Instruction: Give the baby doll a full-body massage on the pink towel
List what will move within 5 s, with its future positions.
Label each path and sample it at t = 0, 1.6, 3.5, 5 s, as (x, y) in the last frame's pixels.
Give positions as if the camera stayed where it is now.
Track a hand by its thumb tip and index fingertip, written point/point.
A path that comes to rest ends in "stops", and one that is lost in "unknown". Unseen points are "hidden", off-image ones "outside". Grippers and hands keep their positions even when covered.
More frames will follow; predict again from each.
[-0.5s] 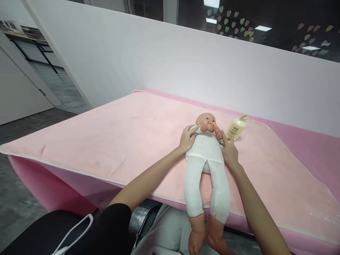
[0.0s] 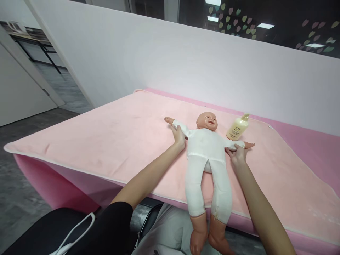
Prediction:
left hand: (178, 124)/(173, 121) (196, 133)/(200, 125) (192, 128)/(190, 121) (194, 132)/(195, 128)
right hand: (234, 144)/(251, 142) (226, 145)/(225, 133) (229, 140)/(232, 135) (222, 141)/(220, 144)

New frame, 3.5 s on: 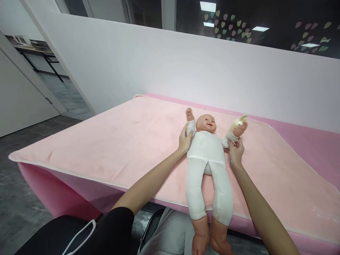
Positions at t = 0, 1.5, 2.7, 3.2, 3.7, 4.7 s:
left hand: (192, 131)/(189, 124) (193, 134)/(194, 131) (190, 132)/(190, 129) (192, 134)/(190, 129) (190, 133)/(187, 134) (191, 134)/(192, 127)
right hand: (228, 141)/(232, 136) (222, 143)/(220, 145) (226, 140)/(226, 136) (223, 141)/(221, 147) (228, 143)/(227, 141) (224, 143)/(221, 140)

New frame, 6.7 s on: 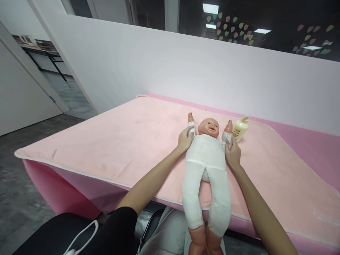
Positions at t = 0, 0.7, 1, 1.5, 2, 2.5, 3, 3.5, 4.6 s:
left hand: (192, 133)/(195, 127) (194, 134)/(197, 131) (194, 135)/(196, 130) (192, 137)/(194, 135) (196, 136)/(199, 130) (194, 135)/(194, 127) (193, 141)/(196, 135) (194, 135)/(193, 128) (194, 134)/(191, 131)
right hand: (228, 143)/(231, 134) (228, 142)/(229, 135) (224, 142)/(221, 142) (227, 144)/(236, 135) (226, 142)/(226, 136) (225, 142)/(222, 140) (227, 145)/(231, 142) (226, 143)/(224, 139) (228, 144)/(230, 136)

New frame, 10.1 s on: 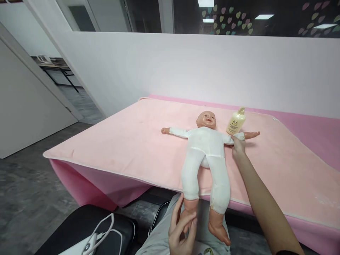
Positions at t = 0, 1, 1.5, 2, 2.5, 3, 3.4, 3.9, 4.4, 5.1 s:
left hand: (190, 220)/(193, 213) (183, 195)/(179, 175) (191, 153)/(192, 139) (180, 185)/(183, 167) (193, 156)/(195, 142) (194, 173)/(196, 157) (195, 165)/(197, 150) (185, 155)/(185, 147) (194, 175)/(198, 167) (194, 182)/(197, 172)
right hand: (231, 136)/(237, 132) (235, 135)/(249, 131) (217, 138)/(217, 132) (235, 132)/(247, 128) (219, 138)/(219, 130) unknown

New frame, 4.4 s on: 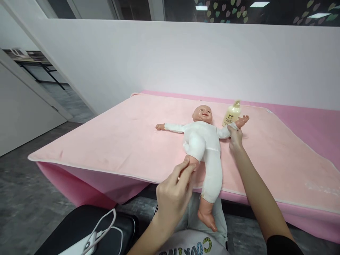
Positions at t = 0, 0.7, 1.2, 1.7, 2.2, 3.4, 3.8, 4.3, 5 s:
left hand: (189, 170)/(193, 162) (190, 177)/(193, 167) (193, 154)/(195, 146) (174, 163)/(163, 150) (183, 149)/(177, 135) (193, 180)/(198, 165) (194, 170)/(198, 156) (193, 159)/(195, 146) (192, 157)/(193, 144)
right hand: (226, 126)/(232, 121) (222, 127)/(226, 123) (212, 134)/(211, 127) (222, 127)/(225, 125) (214, 134)/(211, 126) (220, 127)/(223, 125) (213, 133)/(213, 127) (212, 133)/(211, 126) (213, 132)/(214, 126)

